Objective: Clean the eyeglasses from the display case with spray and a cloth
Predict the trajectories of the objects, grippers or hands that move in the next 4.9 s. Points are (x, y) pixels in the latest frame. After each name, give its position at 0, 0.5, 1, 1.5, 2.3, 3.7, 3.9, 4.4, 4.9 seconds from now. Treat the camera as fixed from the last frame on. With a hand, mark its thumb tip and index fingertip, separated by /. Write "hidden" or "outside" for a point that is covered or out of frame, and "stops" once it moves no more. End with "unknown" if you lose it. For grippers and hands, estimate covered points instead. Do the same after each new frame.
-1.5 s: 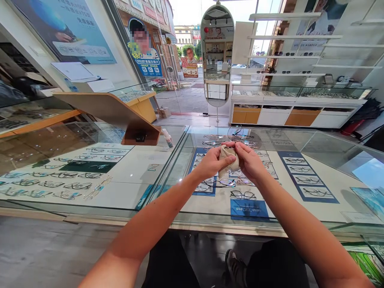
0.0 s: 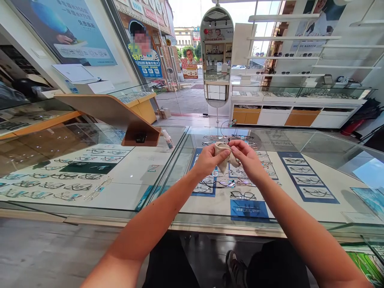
left hand: (231, 151)/(229, 150) (226, 144)/(222, 157) (233, 156)/(231, 159) (235, 158)/(230, 157) (235, 154)/(229, 155) (230, 149)/(227, 161) (231, 150)/(228, 158) (234, 154)/(232, 153) (228, 146)/(231, 153)
right hand: (231, 146)/(227, 146) (231, 146)/(229, 147) (235, 144)/(234, 147) (234, 146)/(232, 149) (235, 149)/(234, 142) (234, 151)/(235, 147) (231, 152)/(234, 149) (235, 146)/(237, 145) (238, 144)/(239, 144)

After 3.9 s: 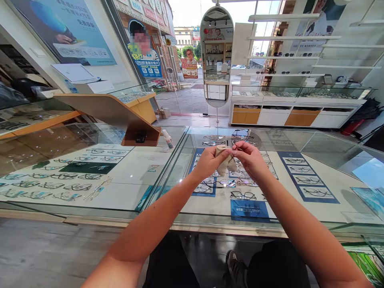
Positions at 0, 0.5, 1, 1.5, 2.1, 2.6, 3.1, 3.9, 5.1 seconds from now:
thin dark-rimmed round eyeglasses: (231, 150) (231, 147) (233, 147) (242, 138) (241, 139) (235, 152) (232, 153) (216, 139) (230, 142)
beige cleaning cloth: (226, 159) (225, 156) (225, 155) (193, 145) (180, 159) stops
left hand: (232, 150)/(228, 158) (234, 154)/(232, 153) (228, 146)/(231, 153) (194, 129)/(191, 138) (215, 142)/(212, 138) (237, 173)/(230, 134) (240, 171)/(230, 136) (229, 150)/(199, 123) (222, 146)/(210, 132)
right hand: (231, 152)/(234, 149) (235, 146)/(237, 145) (238, 144)/(239, 144) (244, 139)/(244, 139) (243, 141)/(245, 143) (237, 153)/(240, 154) (237, 153)/(240, 155) (233, 150)/(233, 149) (251, 139)/(248, 139)

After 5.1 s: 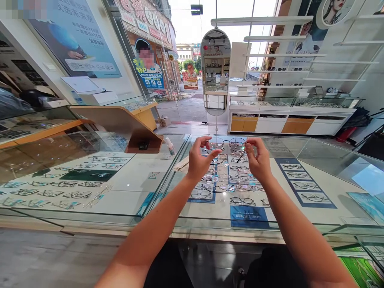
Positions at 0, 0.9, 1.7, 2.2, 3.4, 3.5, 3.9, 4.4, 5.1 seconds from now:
thin dark-rimmed round eyeglasses: (228, 147) (241, 96) (242, 96) (241, 100) (239, 98) (239, 99) (238, 99) (240, 104) (238, 99)
left hand: (221, 151)/(211, 139) (232, 111)/(216, 86) (232, 107)/(223, 86) (234, 111)/(224, 89) (227, 105)/(219, 88) (226, 104)/(218, 88) (230, 108)/(219, 89) (233, 111)/(223, 94) (226, 106)/(219, 86)
right hand: (247, 145)/(244, 145) (252, 110)/(260, 84) (255, 106)/(259, 85) (255, 108)/(257, 87) (256, 107)/(260, 83) (255, 108)/(260, 85) (255, 110)/(259, 90) (254, 114)/(257, 99) (252, 111)/(260, 94)

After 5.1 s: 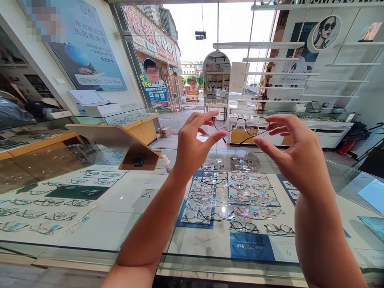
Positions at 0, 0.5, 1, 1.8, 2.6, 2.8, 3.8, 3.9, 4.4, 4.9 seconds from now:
thin dark-rimmed round eyeglasses: (241, 126) (243, 122) (239, 124) (233, 122) (232, 125) (232, 125) (228, 124) (228, 124) (229, 124) (232, 126)
left hand: (228, 133)/(221, 113) (229, 132)/(217, 114) (233, 133)/(216, 117) (226, 131)/(210, 113) (229, 134)/(208, 118) (229, 134)/(208, 118) (220, 134)/(203, 116) (220, 135)/(204, 117) (223, 135)/(201, 115) (226, 136)/(209, 117)
right hand: (256, 140)/(263, 122) (259, 136)/(265, 115) (260, 136)/(262, 115) (248, 134)/(250, 114) (245, 136)/(247, 118) (245, 136)/(247, 118) (258, 127)/(253, 125) (258, 127)/(254, 126) (261, 124)/(257, 124) (261, 123)/(253, 121)

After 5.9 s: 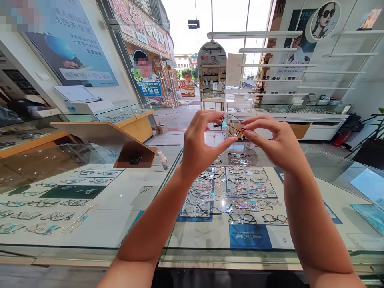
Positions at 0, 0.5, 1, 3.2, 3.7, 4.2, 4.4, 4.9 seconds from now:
thin dark-rimmed round eyeglasses: (239, 130) (238, 135) (237, 134) hidden hidden (236, 158) (220, 154) (218, 159)
right hand: (243, 132)/(242, 133) (240, 137)/(241, 140) (239, 136)/(238, 137) (281, 126)/(304, 145) (273, 132)/(301, 149) (261, 141)/(283, 160) (242, 150)/(265, 165) (226, 170)/(232, 176)

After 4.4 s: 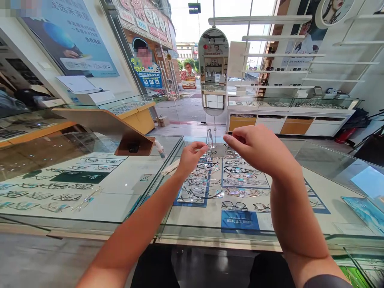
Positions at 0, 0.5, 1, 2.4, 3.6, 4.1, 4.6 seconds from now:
thin dark-rimmed round eyeglasses: (210, 144) (208, 149) (213, 153) (214, 151) (214, 148) (215, 149) (213, 153)
left hand: (209, 147)/(207, 148) (207, 150)/(207, 152) (212, 154)/(211, 156) (211, 153)/(212, 155) (209, 153)/(210, 154) (210, 154)/(211, 155) (215, 158)/(214, 159)
right hand: (224, 138)/(244, 153) (215, 159)/(221, 166) (215, 160)/(216, 162) (217, 156)/(220, 160) (218, 159)/(221, 146) (220, 157)/(221, 146) (210, 163)/(209, 157)

